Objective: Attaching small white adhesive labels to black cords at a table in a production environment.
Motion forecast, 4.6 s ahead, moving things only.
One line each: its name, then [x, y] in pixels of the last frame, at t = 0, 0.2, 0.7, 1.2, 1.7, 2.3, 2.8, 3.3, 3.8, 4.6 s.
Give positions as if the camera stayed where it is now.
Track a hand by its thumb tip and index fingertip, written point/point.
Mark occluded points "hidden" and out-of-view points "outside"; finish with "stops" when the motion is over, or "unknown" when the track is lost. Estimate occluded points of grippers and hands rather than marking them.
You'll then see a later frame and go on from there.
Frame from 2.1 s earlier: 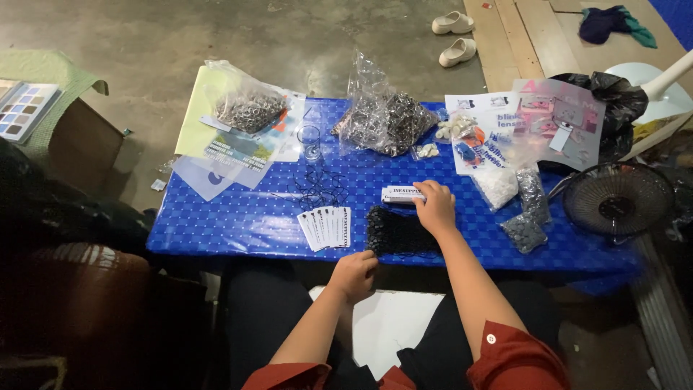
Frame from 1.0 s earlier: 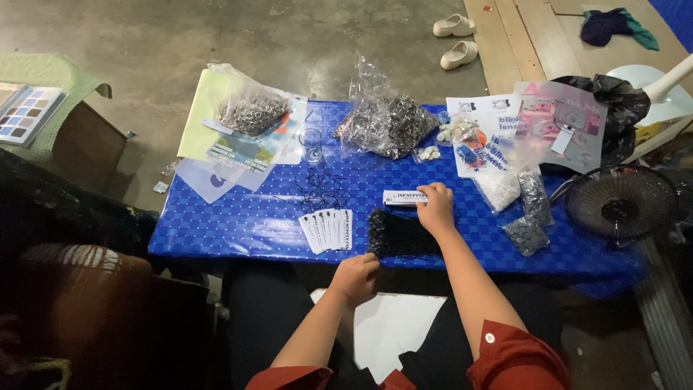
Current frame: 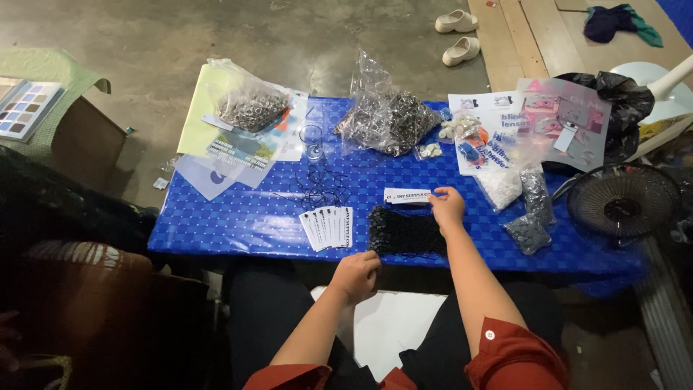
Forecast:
white printed label tag: [408, 195] [408, 195] [425, 189] [375, 236] [368, 250] [394, 253] [387, 236] [388, 243] [366, 233] [384, 252]
thin black cord: hidden hidden hidden hidden hidden [409, 234] [410, 233] [405, 237] [423, 232] [394, 236]
left hand: [375, 270]/[376, 272] [376, 269]/[375, 272] [376, 269]/[375, 272] [372, 241]/[368, 239] [360, 248]/[366, 233] [396, 242]/[401, 231] [388, 225]/[393, 210] [390, 230]/[396, 215] [366, 218]/[371, 202] [387, 243]/[397, 231]
right hand: [430, 197]/[436, 191] [431, 196]/[435, 191] [444, 193]/[445, 187] [394, 243]/[393, 232] [394, 249]/[393, 243] [413, 230]/[417, 227] [410, 233]/[414, 229] [406, 237]/[408, 233] [424, 233]/[427, 230] [401, 240]/[397, 225]

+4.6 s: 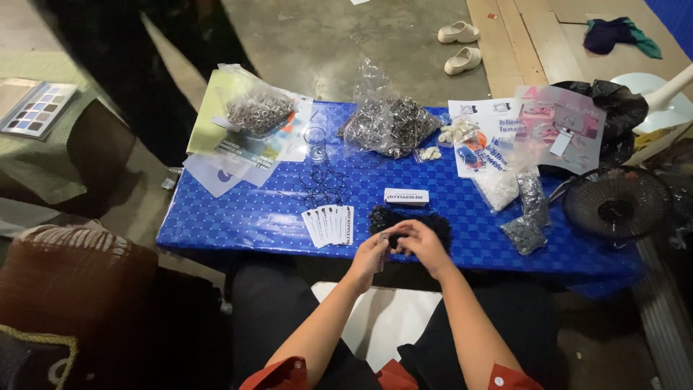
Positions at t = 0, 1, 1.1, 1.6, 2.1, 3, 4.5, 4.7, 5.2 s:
white printed label tag: [382, 251] [386, 247] [385, 247] [392, 257] [393, 264] [389, 255] [390, 272] [370, 239] [314, 207]
thin black cord: [392, 236] [401, 243] [401, 243] [399, 249] [397, 249] [393, 249] [421, 244] [390, 226] [311, 180]
left hand: [385, 243]/[395, 231] [383, 242]/[395, 233] [383, 244]/[395, 236] [398, 256]/[401, 248] [394, 261]/[398, 246] [384, 255]/[395, 238] [397, 271]/[406, 247] [367, 236]/[370, 212] [315, 202]/[308, 174]
right hand: [398, 240]/[395, 225] [406, 244]/[405, 245] [407, 247]/[406, 247] [400, 251]/[404, 254] [399, 252]/[403, 257] [392, 252]/[395, 247] [451, 224]/[453, 226] [446, 221]/[445, 222] [445, 223]/[442, 224]

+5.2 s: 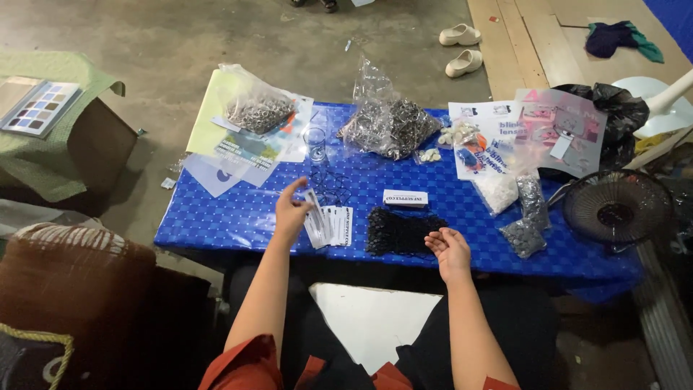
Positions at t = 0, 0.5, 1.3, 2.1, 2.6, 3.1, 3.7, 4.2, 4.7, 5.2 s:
white printed label tag: [314, 212] [317, 227] [321, 228] hidden hidden hidden hidden hidden hidden hidden
white printed label tag: hidden hidden hidden [406, 198] [406, 198] [410, 195] [368, 248] [356, 249] [363, 254] [395, 245]
left hand: [315, 207]/[308, 179] [311, 227]/[310, 201] [317, 235]/[324, 220] [363, 267]/[374, 264] [363, 269]/[374, 265] [363, 264]/[374, 261] [370, 251]/[366, 238] [356, 251]/[349, 234] [364, 256]/[362, 239] [403, 240]/[402, 232]
right hand: [446, 230]/[442, 230] [443, 230]/[439, 230] [433, 231]/[430, 231] [427, 204]/[431, 209] [427, 201]/[429, 205] [432, 195]/[430, 198] [385, 234]/[382, 236] [387, 256]/[386, 253] [398, 232]/[399, 230] [409, 224]/[410, 221]

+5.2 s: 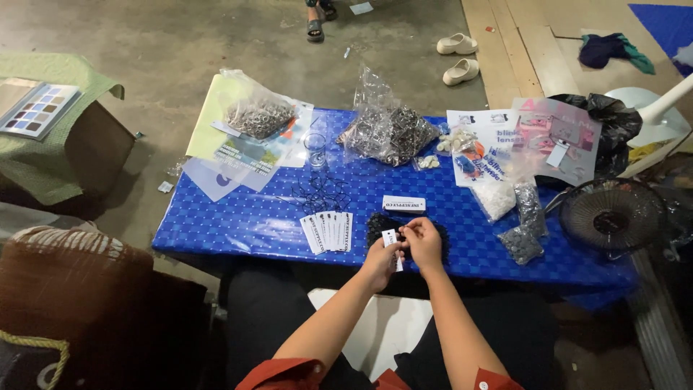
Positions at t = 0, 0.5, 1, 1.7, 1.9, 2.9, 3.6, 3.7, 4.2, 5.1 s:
white printed label tag: [392, 250] [389, 239] [391, 231] [373, 226] [372, 227] [385, 241] [364, 238] [363, 239] [381, 253] [386, 260]
thin black cord: [401, 231] [398, 229] [407, 229] [417, 226] [423, 227] [403, 254] [412, 258] [413, 258] [398, 254] [398, 258]
left hand: [400, 245]/[398, 237] [398, 231]/[396, 232] [402, 233]/[394, 232] [380, 228]/[372, 232] [379, 231]/[371, 230] [399, 234]/[396, 227] [376, 228]/[373, 225] [372, 228]/[369, 225] [395, 255]/[387, 245] [400, 261]/[395, 252]
right hand: [405, 229]/[407, 227] [399, 234]/[398, 231] [410, 228]/[413, 221] [463, 221]/[468, 220] [478, 223]/[483, 224] [404, 257]/[405, 255] [417, 262]/[410, 259] [415, 262]/[410, 261] [405, 251]/[402, 251] [398, 259]/[398, 257]

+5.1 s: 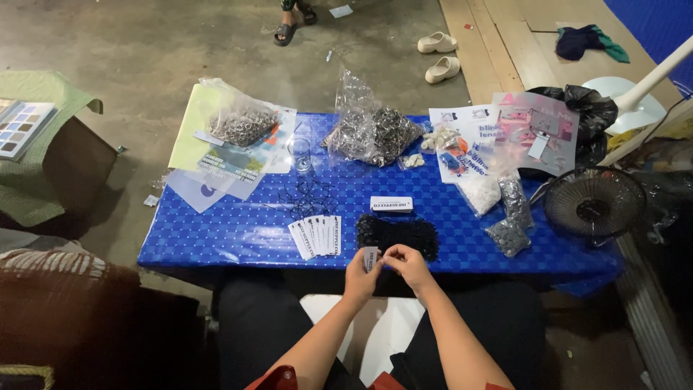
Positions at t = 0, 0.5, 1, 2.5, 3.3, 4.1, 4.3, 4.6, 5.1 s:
white printed label tag: [370, 260] [377, 258] [381, 264] [385, 259] [373, 268] [314, 183] [313, 201] [313, 231] [313, 232]
thin black cord: [382, 258] [386, 252] [386, 253] [391, 254] [403, 241] [302, 153] [301, 173] [305, 197] hidden
left hand: [384, 260]/[380, 252] [376, 266]/[382, 251] [386, 269]/[388, 259] [377, 267]/[387, 247] [374, 272]/[380, 245] [319, 187]/[305, 159] [319, 205]/[306, 178] [316, 236]/[308, 210] [306, 232]/[306, 208]
right hand: [383, 259]/[383, 257] [389, 250]/[387, 248] [389, 256]/[385, 254] [389, 253]/[392, 247] [434, 232]/[435, 234] [424, 231]/[424, 231] stops

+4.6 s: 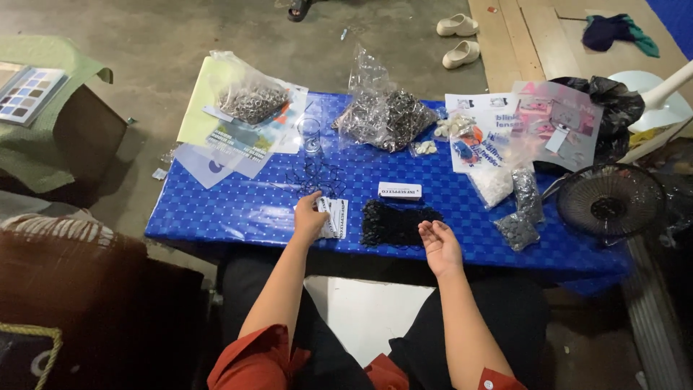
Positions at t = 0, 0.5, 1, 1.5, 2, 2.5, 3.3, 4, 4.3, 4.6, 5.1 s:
white printed label tag: hidden hidden [402, 189] [399, 189] [399, 190] [380, 192] [374, 236] [376, 237] stops
thin black cord: hidden hidden hidden hidden hidden [405, 232] [389, 234] [404, 229] [420, 225] [426, 227] [417, 227]
left hand: [327, 220]/[320, 193] [317, 215]/[318, 192] [320, 214]/[316, 191] [380, 194]/[384, 181] [380, 194]/[381, 184] [371, 203]/[369, 196] [373, 248]/[378, 238] [380, 246]/[379, 242] [383, 251]/[385, 249] [383, 254]/[387, 249] [382, 246]/[381, 242]
right hand: [434, 223]/[434, 223] [432, 222]/[433, 221] [432, 223]/[433, 221] [442, 229]/[446, 226] [400, 236]/[398, 232] [404, 231]/[404, 229] [392, 235]/[386, 231] [410, 229]/[409, 221] [439, 220]/[446, 213] [450, 217]/[455, 215] [425, 222]/[427, 218]

